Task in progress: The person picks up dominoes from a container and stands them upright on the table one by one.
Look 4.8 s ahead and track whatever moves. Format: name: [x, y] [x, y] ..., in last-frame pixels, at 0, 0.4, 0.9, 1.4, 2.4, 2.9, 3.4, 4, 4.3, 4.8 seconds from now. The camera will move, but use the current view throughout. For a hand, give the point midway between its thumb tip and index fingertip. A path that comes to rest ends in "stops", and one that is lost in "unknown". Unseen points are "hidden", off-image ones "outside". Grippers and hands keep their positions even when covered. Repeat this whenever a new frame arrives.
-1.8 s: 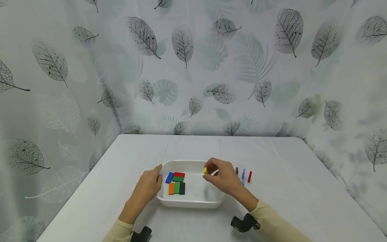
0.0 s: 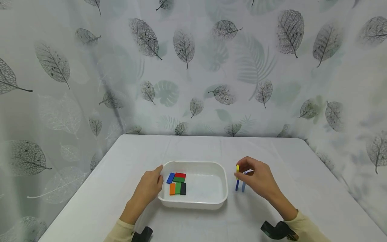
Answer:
yellow domino: [238, 169] [243, 170] [248, 173] [251, 176] [252, 181] [251, 183] [251, 184] [251, 184] stops
right hand: [237, 171] [242, 171] [248, 174] [251, 177] [253, 184] [252, 186] [252, 186] [252, 187] [253, 185] [250, 178]

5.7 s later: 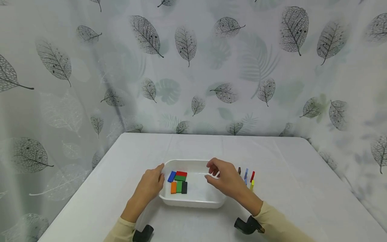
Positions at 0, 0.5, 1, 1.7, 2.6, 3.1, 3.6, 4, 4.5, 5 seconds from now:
black domino: [184, 188] [184, 188] [184, 188] [185, 185] [185, 184] [184, 182] [187, 178] [190, 175] [198, 172] [205, 171]
right hand: [208, 173] [191, 178] [185, 185] [186, 189] [187, 187] [185, 187] [187, 182] [190, 179] [198, 176] [205, 174]

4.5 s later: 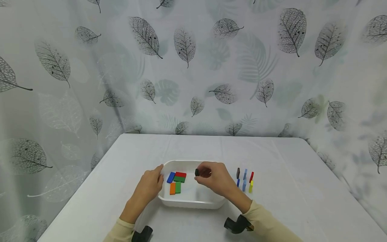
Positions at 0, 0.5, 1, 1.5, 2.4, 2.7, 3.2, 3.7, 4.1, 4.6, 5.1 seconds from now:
black domino: [197, 173] [204, 171] [214, 170] [223, 168] [243, 169] [248, 169] [254, 172] [258, 178] [257, 183] [256, 186] [255, 187]
right hand: [197, 176] [204, 175] [215, 174] [224, 171] [244, 171] [249, 171] [254, 173] [258, 180] [257, 185] [256, 188] [257, 188]

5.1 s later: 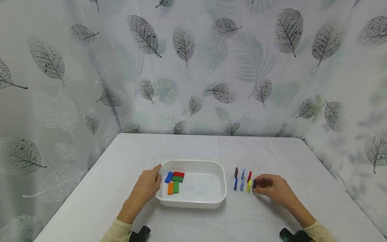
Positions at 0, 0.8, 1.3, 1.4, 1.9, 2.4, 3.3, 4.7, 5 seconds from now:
right hand: [255, 187] [232, 167] [202, 170] [199, 172] [187, 176] [179, 175] [180, 172] [180, 179] [180, 180]

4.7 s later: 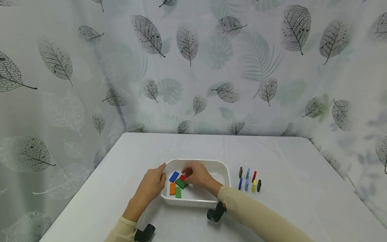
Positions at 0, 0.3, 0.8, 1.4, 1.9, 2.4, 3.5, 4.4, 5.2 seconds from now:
red domino: [183, 178] [183, 177] [182, 174] [185, 173] [189, 174] [189, 171] [208, 169] [235, 173] [247, 184]
right hand: [185, 178] [185, 180] [183, 177] [186, 177] [185, 177] [187, 173] [206, 171] [234, 174] [247, 187]

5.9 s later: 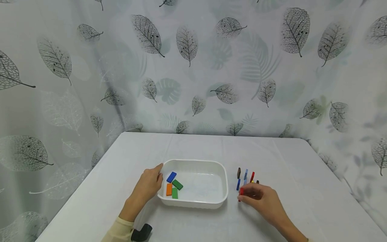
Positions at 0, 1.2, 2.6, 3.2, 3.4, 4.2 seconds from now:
right hand: [241, 195] [239, 198] [219, 173] [189, 171] [184, 172] [179, 176]

